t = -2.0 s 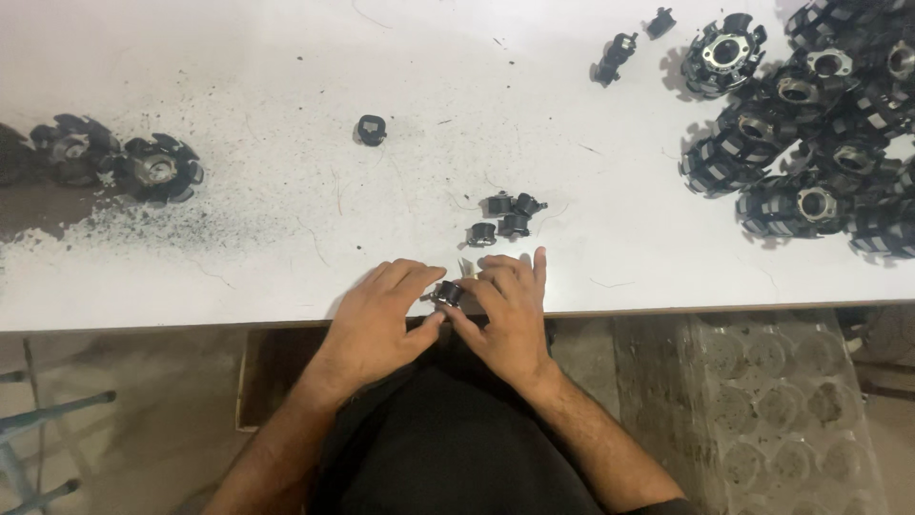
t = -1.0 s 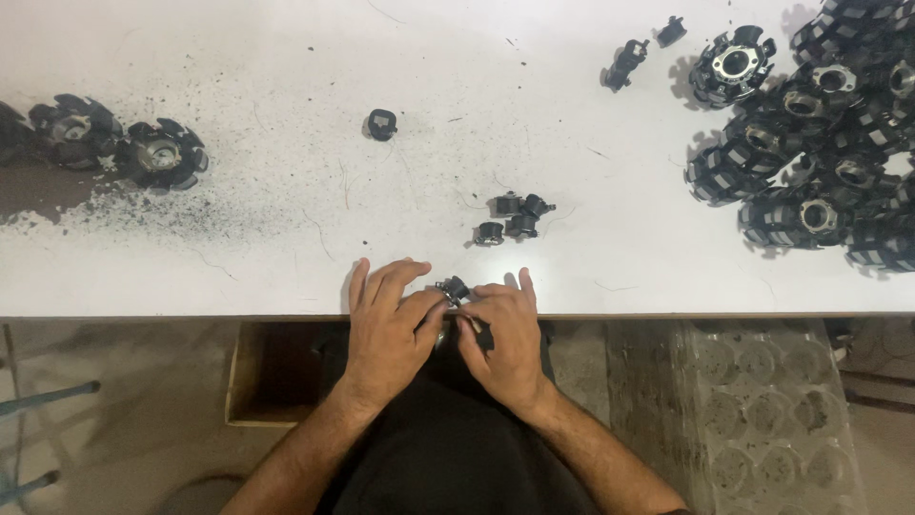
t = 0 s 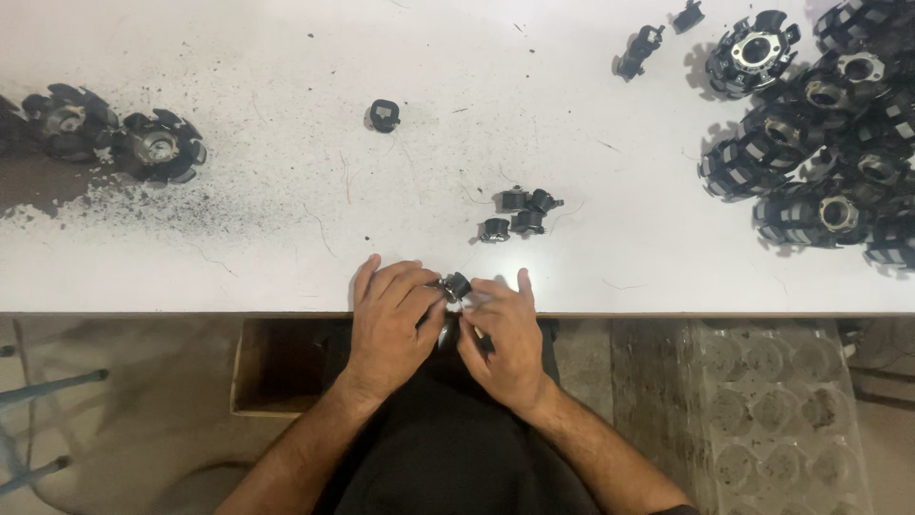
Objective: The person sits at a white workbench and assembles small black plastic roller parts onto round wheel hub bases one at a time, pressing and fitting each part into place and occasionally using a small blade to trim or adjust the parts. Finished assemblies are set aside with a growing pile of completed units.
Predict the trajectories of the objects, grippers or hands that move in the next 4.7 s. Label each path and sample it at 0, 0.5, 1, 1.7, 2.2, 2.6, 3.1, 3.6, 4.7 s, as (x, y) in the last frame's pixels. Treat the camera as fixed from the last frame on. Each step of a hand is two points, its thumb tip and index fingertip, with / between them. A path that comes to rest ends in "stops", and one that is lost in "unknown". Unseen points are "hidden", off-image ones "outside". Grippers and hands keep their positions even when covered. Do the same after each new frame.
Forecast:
small blade with taped handle: (466, 315) (458, 307) (495, 266) (489, 270) (477, 273) (480, 274) (484, 272) (472, 319) (495, 277)
small black plastic roller: (455, 286) (456, 286) (450, 279) (465, 291) (458, 301) (460, 300) (463, 302) (471, 299) (550, 252)
left hand: (440, 305)/(440, 296) (440, 307)/(442, 297) (460, 286)/(449, 268) (441, 296)/(440, 285) (438, 294)/(436, 286) (428, 308)/(429, 302) (434, 301)/(431, 294) (451, 309)/(442, 306) (421, 118)/(383, 120)
right hand: (464, 320)/(468, 316) (460, 316)/(459, 311) (466, 319)/(481, 281) (461, 309)/(474, 279) (455, 319)/(466, 291) (454, 319)/(470, 293) (462, 320)/(473, 292) (472, 329)/(476, 318) (499, 300)/(492, 290)

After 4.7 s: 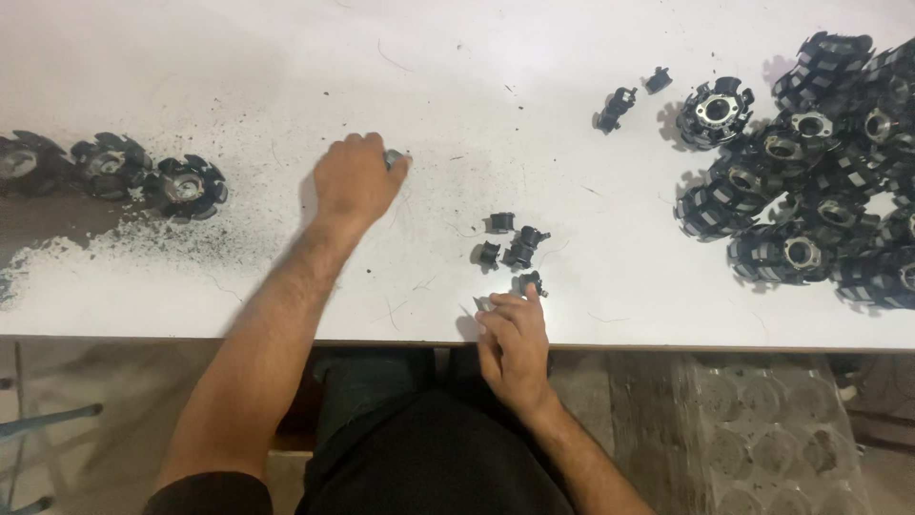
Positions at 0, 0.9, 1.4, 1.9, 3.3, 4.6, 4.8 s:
small blade with taped handle: (483, 306) (472, 304) (461, 348) (457, 344) (453, 335) (469, 298) (472, 296)
small black plastic roller: (392, 160) (450, 324) (448, 320) (448, 315) (448, 314) (450, 322) (449, 322)
left hand: (418, 165)/(385, 166) (434, 341)/(434, 326) (435, 339)/(433, 328) (432, 337)/(432, 331) (429, 328)/(424, 315) (424, 325)/(420, 321) (428, 328)/(418, 327)
right hand: (487, 328)/(480, 318) (447, 341)/(463, 316) (460, 355)/(469, 345) (454, 351)/(458, 341) (461, 348)/(450, 338) (452, 342)/(459, 312) (450, 343)/(457, 311)

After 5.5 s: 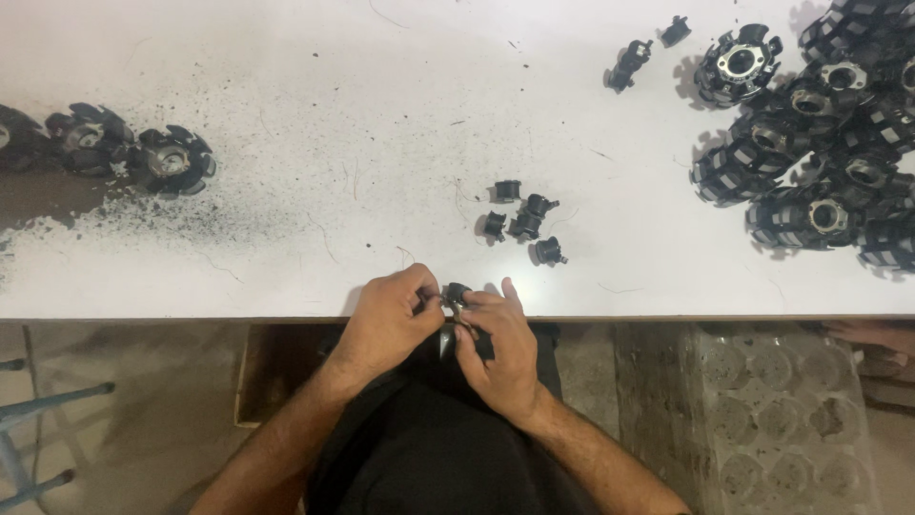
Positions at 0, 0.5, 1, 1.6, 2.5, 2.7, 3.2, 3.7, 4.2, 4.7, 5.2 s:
small blade with taped handle: (460, 320) (457, 320) (636, 267) (644, 252) (341, 188) (256, 322) (577, 264) (518, 291) (470, 291) (473, 310) (467, 313)
small black plastic roller: (456, 296) (454, 296) (467, 268) hidden hidden hidden hidden hidden hidden hidden hidden
round black hub with metal center: (173, 160) (173, 160) (173, 160) (173, 160) (173, 160) (173, 160) (322, 225) (439, 299) stops
left hand: (437, 303)/(429, 299) (436, 308)/(429, 307) (453, 307)/(415, 223) (708, 149)/(718, 70) (281, 358)/(263, 327) (131, 243)/(82, 215) (337, 277)/(278, 171) (465, 328)/(432, 286) (386, 317)/(378, 305) (443, 307)/(436, 280) (437, 304)/(436, 290)
right hand: (459, 328)/(464, 316) (458, 329)/(458, 318) (633, 280)/(640, 273) (639, 263)/(662, 249) (339, 189)/(342, 179) (263, 332)/(274, 325) (576, 275)/(572, 277) (518, 302)/(530, 290) (465, 295)/(475, 285) (466, 312)/(474, 297) (459, 310)/(461, 302)

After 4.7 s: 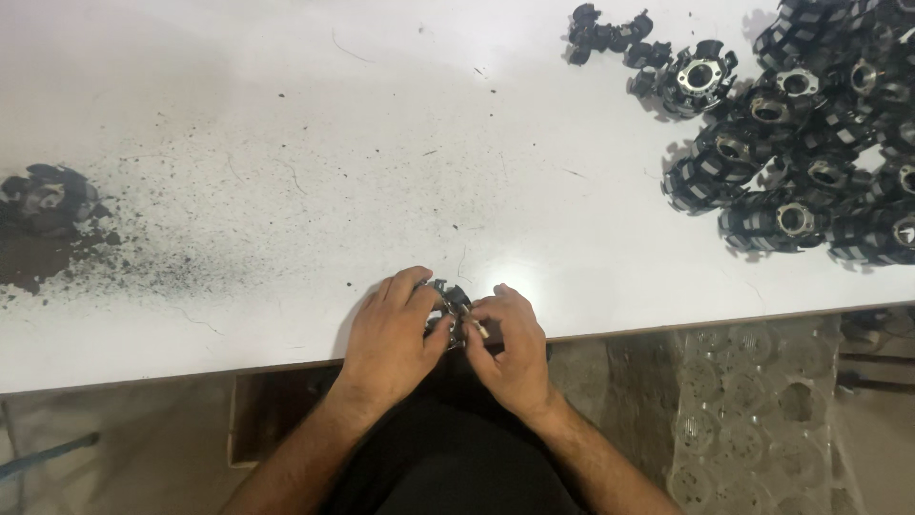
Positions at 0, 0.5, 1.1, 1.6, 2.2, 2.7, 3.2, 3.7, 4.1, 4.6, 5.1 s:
small blade with taped handle: (476, 325) (471, 328) (474, 327) (467, 328) (480, 313) (479, 313) (478, 318) (461, 331) (456, 334) (551, 258) (553, 274)
round black hub with metal center: (440, 315) (433, 317) (436, 316) (437, 314) (438, 314) (437, 321) (438, 325) (441, 329) (441, 330) (521, 249) (611, 158)
round black hub with metal center: (50, 202) (50, 202) (50, 202) (50, 202) (50, 202) (50, 202) (50, 202) (50, 202) (50, 202) (50, 202) (155, 197)
left hand: (445, 324)/(435, 297) (439, 322)/(437, 308) (445, 309)/(435, 311) (442, 314)/(433, 310) (441, 316)/(427, 298) (433, 311)/(431, 296) (435, 315)/(435, 300) (427, 323)/(428, 307) (428, 329)/(426, 316) (306, 282)/(277, 253) (192, 235)/(72, 152)
right hand: (469, 327)/(477, 312) (462, 327)/(464, 318) (465, 327)/(469, 316) (463, 328)/(463, 316) (472, 312)/(478, 307) (468, 314)/(475, 306) (468, 319)/(472, 309) (459, 341)/(461, 328) (453, 342)/(456, 331) (549, 260)/(560, 250) (554, 282)/(562, 274)

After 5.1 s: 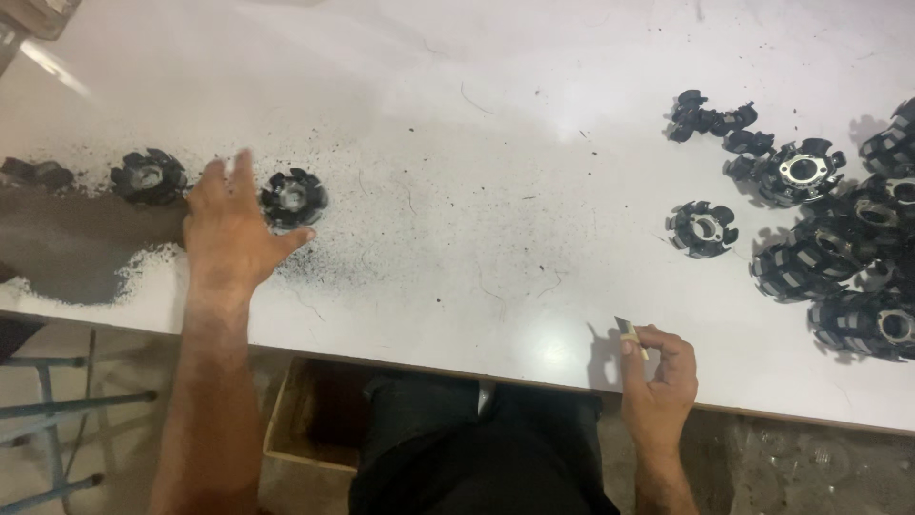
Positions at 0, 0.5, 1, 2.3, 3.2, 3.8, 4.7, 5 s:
small blade with taped handle: (629, 335) (619, 361) (551, 379) (550, 383) (551, 380) (557, 368) (539, 380) (540, 379)
round black hub with metal center: (292, 197) (510, 353) (515, 362) (513, 362) (515, 365) (511, 361) (516, 371) (516, 369)
left hand: (313, 234)/(247, 151) (514, 399)/(517, 297) (522, 374)/(516, 353) (519, 363)/(512, 358) (506, 351)/(497, 345) (509, 350)/(504, 334) (506, 361)/(508, 348) (500, 365)/(504, 354)
right hand: (629, 343)/(639, 336) (618, 368)/(631, 356) (549, 388)/(560, 374) (540, 384)/(546, 372) (543, 382)/(550, 374) (548, 366)/(558, 363) (530, 385)/(538, 374) (532, 384)/(541, 371)

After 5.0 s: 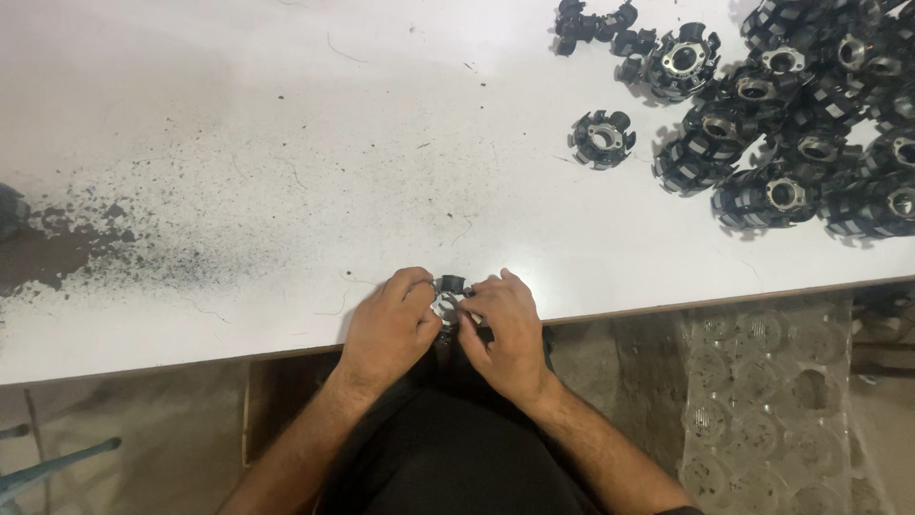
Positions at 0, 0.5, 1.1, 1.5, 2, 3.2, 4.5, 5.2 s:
small blade with taped handle: (466, 312) (463, 316) (466, 313) (460, 317) (566, 217) (528, 288) (458, 308) (455, 309)
round black hub with metal center: (446, 309) (446, 309) (445, 309) (441, 310) (527, 201) (553, 171) stops
round black hub with metal center: (7, 210) (7, 210) (7, 210) (7, 210) (7, 210) (431, 296) stops
left hand: (428, 308)/(428, 296) (433, 298)/(426, 292) (430, 310)/(427, 301) (429, 312)/(424, 308) (254, 243)/(189, 210) (454, 316)/(439, 264) (438, 312)/(432, 302) (431, 300)/(426, 299)
right hand: (461, 319)/(464, 303) (460, 324)/(462, 314) (460, 316)/(463, 304) (455, 316)/(457, 304) (557, 225)/(567, 219) (527, 298)/(538, 285) (450, 309)/(453, 301) (450, 311)/(451, 301)

